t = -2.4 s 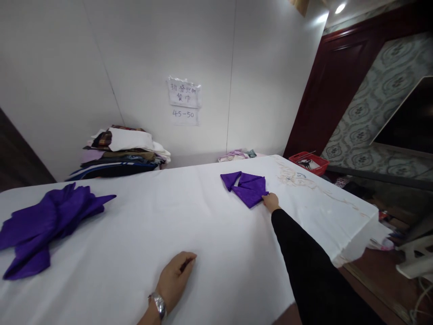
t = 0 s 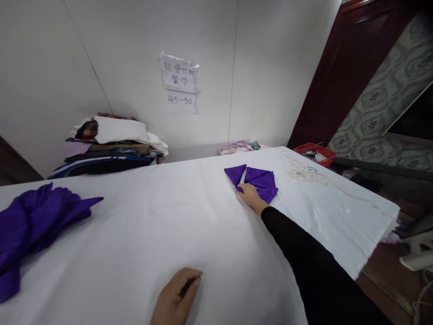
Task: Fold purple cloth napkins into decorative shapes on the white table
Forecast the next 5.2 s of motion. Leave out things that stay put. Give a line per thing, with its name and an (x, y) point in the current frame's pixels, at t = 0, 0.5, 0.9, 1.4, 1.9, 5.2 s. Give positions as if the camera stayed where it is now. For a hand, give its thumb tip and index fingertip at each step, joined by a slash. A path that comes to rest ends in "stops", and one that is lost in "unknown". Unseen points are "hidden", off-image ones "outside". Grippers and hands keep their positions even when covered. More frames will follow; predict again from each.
purple napkin folded into a triangle: (262, 193) (263, 193) (263, 193) (263, 193) (263, 192) (262, 202)
right hand: (240, 192)/(237, 186) (231, 184)/(228, 185) (237, 183)/(237, 182) (230, 184)/(234, 184) (238, 186)/(238, 183) (219, 243)/(214, 227)

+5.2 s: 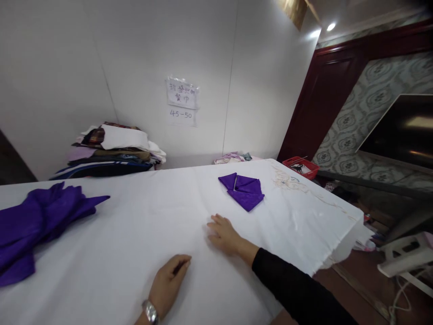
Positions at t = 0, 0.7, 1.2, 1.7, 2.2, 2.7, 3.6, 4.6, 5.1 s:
purple cloth napkin: hidden hidden hidden outside outside outside outside outside (173, 282)
right hand: (210, 239)/(207, 226) (215, 259)/(212, 246) (247, 219)/(251, 208) outside/(158, 303) outside outside (148, 304)/(154, 273) (162, 288)/(159, 271) unknown

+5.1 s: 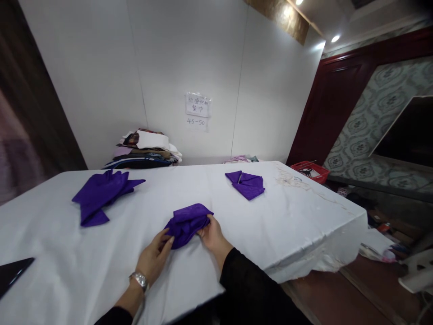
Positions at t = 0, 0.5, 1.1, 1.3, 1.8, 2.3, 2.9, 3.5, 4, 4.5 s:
purple cloth napkin: (189, 225) (181, 233) (184, 238) (184, 230) (181, 229) (183, 230) (184, 230) (194, 222) (185, 247) (187, 246)
left hand: (174, 239)/(172, 230) (170, 231)/(168, 238) (156, 217)/(154, 222) (159, 204)/(156, 196) (154, 243)/(151, 238) (155, 244)/(155, 245) (175, 246)/(174, 238) (139, 237)/(142, 238) (124, 243)/(128, 243) (144, 230)/(146, 232)

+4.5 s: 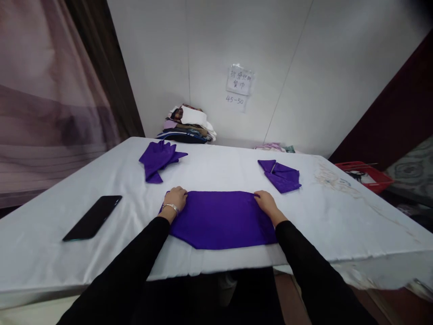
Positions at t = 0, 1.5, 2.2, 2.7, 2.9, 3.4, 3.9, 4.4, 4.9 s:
purple cloth napkin: (220, 218) (218, 218) (217, 218) (222, 197) (229, 143) (238, 172) (234, 207) (232, 213) (231, 202)
left hand: (186, 195)/(187, 196) (196, 192)/(196, 186) (181, 200)/(182, 201) (185, 162)/(184, 163) (176, 89)/(171, 88) (164, 186)/(173, 180) (163, 231)/(171, 227) (178, 195)/(180, 192) (193, 180)/(194, 179)
right hand: (256, 197)/(253, 196) (254, 186)/(248, 185) (258, 248)/(248, 234) unknown

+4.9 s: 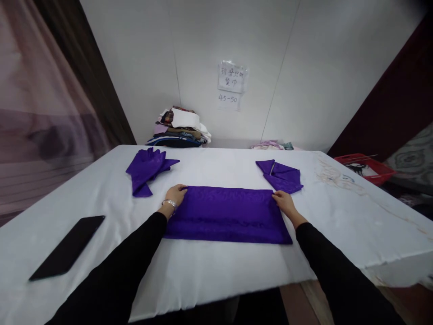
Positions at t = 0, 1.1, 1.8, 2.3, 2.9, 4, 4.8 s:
left hand: (186, 190)/(188, 188) (212, 227)/(214, 213) (181, 221)/(172, 210) (200, 218)/(190, 205) (207, 195)/(198, 188) (208, 215)/(201, 204) (198, 215)/(189, 202)
right hand: (273, 195)/(273, 197) (212, 240)/(213, 218) (274, 243)/(277, 226) (268, 241)/(271, 223) (224, 210)/(228, 197) (209, 218)/(211, 206) (269, 220)/(272, 209)

